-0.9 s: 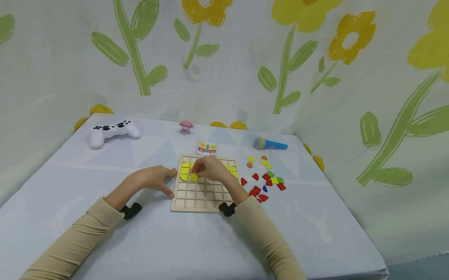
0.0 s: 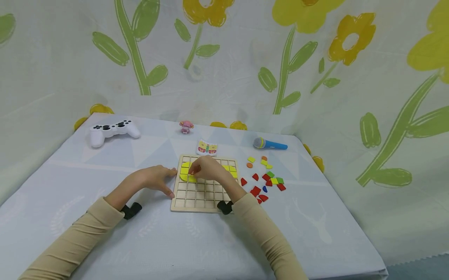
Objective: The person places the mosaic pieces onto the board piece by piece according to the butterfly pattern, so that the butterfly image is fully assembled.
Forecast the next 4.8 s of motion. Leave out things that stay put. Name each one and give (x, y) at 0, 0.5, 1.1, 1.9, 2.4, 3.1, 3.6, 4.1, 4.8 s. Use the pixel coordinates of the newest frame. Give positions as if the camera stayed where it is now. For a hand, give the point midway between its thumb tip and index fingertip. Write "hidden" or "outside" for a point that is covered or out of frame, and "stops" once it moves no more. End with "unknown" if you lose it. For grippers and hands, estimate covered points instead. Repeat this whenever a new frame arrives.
yellow square tile: (264, 163) (264, 163) (264, 163) (264, 163) (264, 163) (264, 163) (263, 163) (260, 162) (232, 165)
right hand: (189, 177) (186, 179) (209, 172) (249, 160) (263, 163) (268, 166) (263, 164) (260, 162) (231, 165)

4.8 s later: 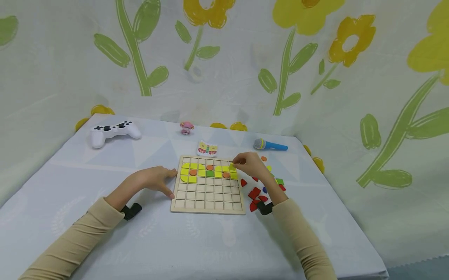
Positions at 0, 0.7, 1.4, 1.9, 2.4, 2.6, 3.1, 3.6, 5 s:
yellow square tile: (232, 166) (203, 177) stops
green square tile: (270, 176) (270, 176) (270, 176) (270, 176) (270, 175) (270, 175) (271, 175) (271, 173) (213, 180)
right hand: (231, 166) (201, 177) (201, 180) (228, 174) (260, 174) (267, 175) (268, 176) (267, 172) (211, 178)

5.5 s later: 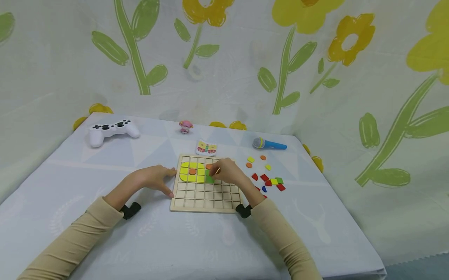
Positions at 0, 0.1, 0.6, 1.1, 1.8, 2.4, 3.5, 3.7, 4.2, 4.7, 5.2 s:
yellow square tile: (250, 159) (250, 159) (250, 159) (251, 160) (251, 160) (251, 163) (235, 174) (229, 177) (219, 180) stops
right hand: (209, 178) (209, 178) (213, 177) (234, 166) (248, 161) (250, 164) (234, 172) (227, 176) (216, 177) (217, 180) (224, 180)

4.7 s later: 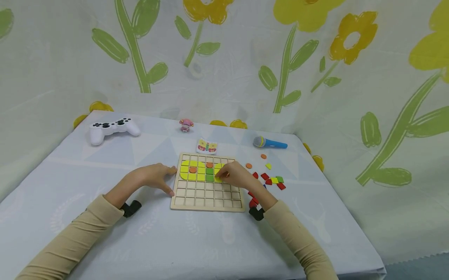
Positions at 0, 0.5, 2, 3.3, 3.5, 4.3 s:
yellow square tile: (274, 180) (274, 180) (274, 179) (228, 174) (226, 178) (226, 179)
right hand: (217, 178) (224, 179) (273, 181) (227, 173) (226, 176) (224, 177)

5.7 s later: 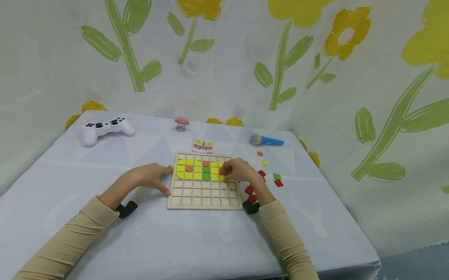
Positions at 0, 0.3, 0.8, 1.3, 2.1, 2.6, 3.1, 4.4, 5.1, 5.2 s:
yellow quarter-circle tile: (265, 163) (265, 163) (265, 163) (266, 165) (266, 168) (256, 164) (239, 169) (231, 177) stops
right hand: (220, 178) (232, 166) (260, 161) (264, 168) (264, 170) (255, 164) (237, 169) (230, 178) stops

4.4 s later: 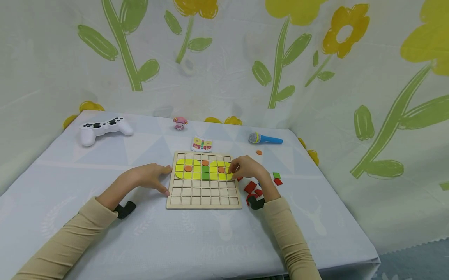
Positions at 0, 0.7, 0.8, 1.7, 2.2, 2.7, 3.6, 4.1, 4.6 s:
red quarter-circle tile: (239, 178) (239, 178) (239, 178) (239, 178) (240, 177) (242, 176) (206, 170) (181, 180) (178, 183)
right hand: (229, 177) (229, 178) (228, 178) (236, 175) (238, 179) (241, 178) (204, 169) (178, 178) (177, 181)

